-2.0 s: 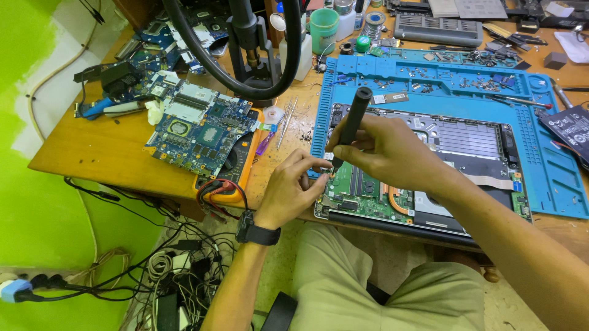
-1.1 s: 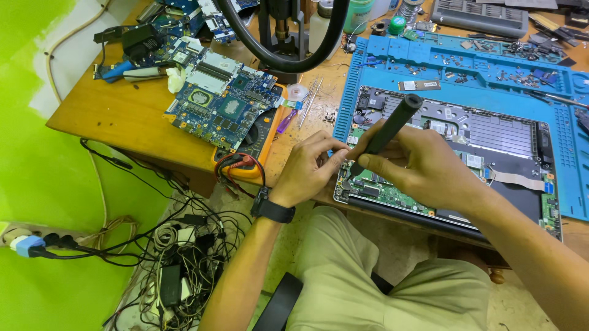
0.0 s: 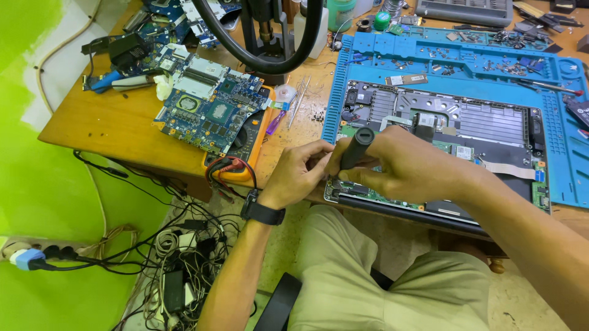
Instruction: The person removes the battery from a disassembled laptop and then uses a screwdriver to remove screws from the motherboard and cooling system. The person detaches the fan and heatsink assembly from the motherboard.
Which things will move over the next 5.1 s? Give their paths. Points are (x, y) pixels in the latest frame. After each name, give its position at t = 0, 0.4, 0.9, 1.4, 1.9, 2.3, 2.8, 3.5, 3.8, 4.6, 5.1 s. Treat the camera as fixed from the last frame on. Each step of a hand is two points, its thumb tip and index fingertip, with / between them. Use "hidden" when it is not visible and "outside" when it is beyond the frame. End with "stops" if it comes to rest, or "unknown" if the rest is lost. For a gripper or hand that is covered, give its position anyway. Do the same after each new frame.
black electric screwdriver: (352, 154) (352, 147) (355, 141) (357, 137) (354, 140) (354, 141) (357, 140) (353, 142) (355, 141) (360, 135) (362, 130)
left hand: (330, 157)/(336, 156) (331, 157)/(340, 157) (329, 150)/(340, 150) (333, 155)/(340, 148) (332, 157)/(338, 151) (336, 156)/(341, 152) (334, 155)/(340, 147) (329, 152)/(338, 145) (331, 154)/(335, 142) (334, 180)/(335, 167) (336, 180)/(340, 168)
right hand: (351, 174)/(340, 174) (350, 170)/(333, 168) (345, 165)/(331, 162) (346, 164)/(326, 151) (346, 166)/(324, 151) (346, 165)/(321, 149) (347, 165)/(322, 149) (344, 167)/(328, 161) (345, 165)/(324, 153) (345, 162)/(329, 154) (345, 157)/(335, 150)

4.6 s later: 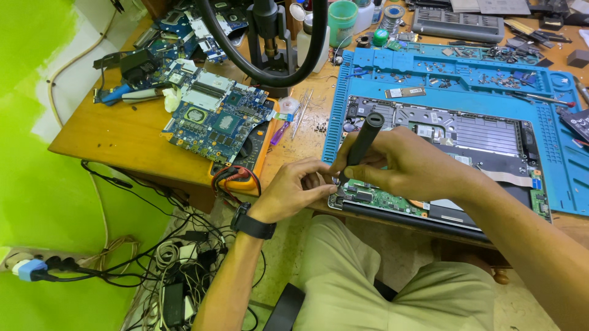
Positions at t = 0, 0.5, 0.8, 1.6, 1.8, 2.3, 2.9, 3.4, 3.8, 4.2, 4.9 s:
black electric screwdriver: (360, 145) (362, 141) (385, 138) (352, 165) (362, 165) (361, 164) (365, 160) (366, 157) stops
right hand: (347, 171)/(331, 164) (346, 166)/(337, 160) (356, 170)/(347, 167) (352, 191)/(351, 182) (359, 189)/(357, 183) (361, 187)/(357, 186) (358, 183)/(345, 183) (356, 183)/(342, 181) stops

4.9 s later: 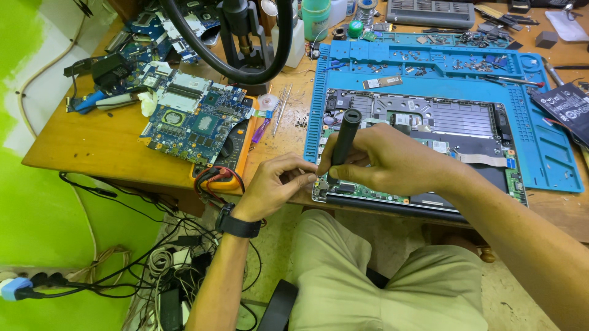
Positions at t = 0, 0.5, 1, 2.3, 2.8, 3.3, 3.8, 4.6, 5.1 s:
black electric screwdriver: (342, 144) (342, 144) (344, 141) (516, 51) (558, 60) (548, 72) (405, 129) (416, 139) (372, 87)
left hand: (314, 174)/(321, 168) (314, 174)/(320, 169) (316, 175)/(321, 168) (402, 86)/(402, 88) (349, 74)/(352, 77) (347, 74)/(352, 73) (363, 164)/(364, 161) (330, 188)/(330, 183) (334, 131)/(319, 132)
right hand: (331, 171)/(318, 169) (330, 169)/(315, 166) (333, 168)/(317, 165) (465, 65)/(464, 54) (512, 67)/(511, 58) (496, 87)/(493, 74) (386, 151)/(383, 139) (419, 151)/(414, 133) (370, 96)/(369, 88)

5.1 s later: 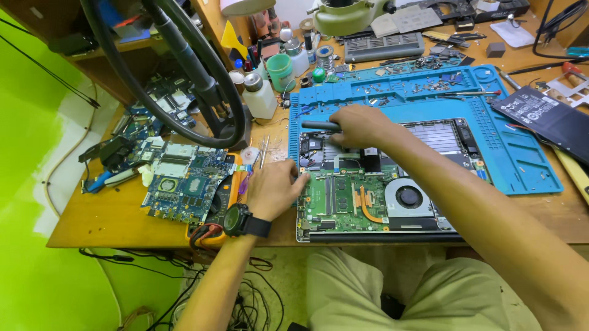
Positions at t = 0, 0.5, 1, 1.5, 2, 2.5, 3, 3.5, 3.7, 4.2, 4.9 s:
black electric screwdriver: (336, 128) (335, 113) (333, 102) (335, 113) (347, 125) (347, 122) (388, 141) (469, 208) (421, 232) (498, 240) (505, 243)
left hand: (305, 175)/(294, 177) (291, 160)/(297, 165) (289, 166)/(299, 164) (287, 171)/(292, 157) (302, 243)/(299, 218) (304, 242)/(299, 225) (324, 210)/(319, 212) (334, 218)/(330, 227) (336, 214)/(330, 220) (313, 223)/(319, 227) (323, 226)/(323, 224)
right hand: (335, 136)/(334, 129) (325, 130)/(331, 124) (325, 123)/(332, 119) (324, 131)/(331, 126) (342, 141)/(344, 129) (341, 143)/(348, 132) (373, 152)/(384, 148) (446, 213)/(445, 199) (413, 235)/(413, 221) (474, 235)/(470, 224) (492, 247)/(485, 227)

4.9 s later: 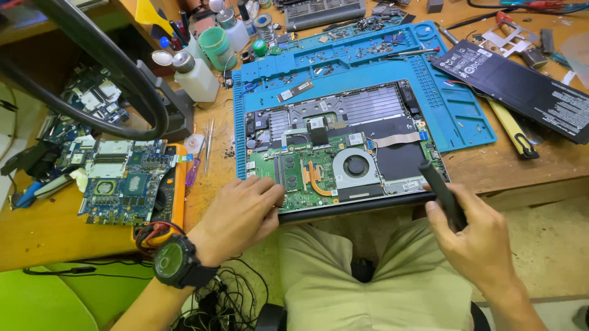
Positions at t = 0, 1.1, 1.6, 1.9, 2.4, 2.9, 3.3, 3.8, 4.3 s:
black electric screwdriver: (445, 200) (391, 136) (400, 139) (401, 137) (400, 135) stops
left hand: (273, 209)/(271, 207) (387, 170)/(390, 158) (396, 167)/(367, 166) (394, 170)/(377, 165) (370, 178)/(368, 175) (371, 178)/(371, 174) stops
right hand: (434, 205)/(428, 187) (379, 161)/(379, 147) (386, 166)/(376, 150) (388, 162)/(376, 153) (387, 160)/(376, 150) (386, 156)/(373, 142) (385, 155)/(368, 139) (385, 156)/(369, 140) (386, 155)/(374, 144)

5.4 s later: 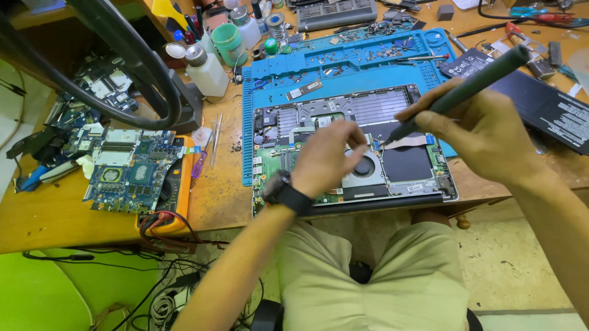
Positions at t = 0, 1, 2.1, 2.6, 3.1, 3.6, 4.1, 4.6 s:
black electric screwdriver: (456, 95) (347, 109) (344, 107) (345, 106) stops
left hand: (360, 144)/(359, 143) (288, 101)/(293, 97) (333, 143)/(331, 135) (332, 149)/(333, 146) (333, 150)/(337, 143) stops
right hand: (416, 119)/(410, 112) (337, 132)/(325, 126) (332, 133)/(321, 129) (332, 132)/(320, 129) (333, 132)/(320, 128) (333, 131)/(320, 129) (335, 131)/(322, 129) (335, 131)/(325, 130)

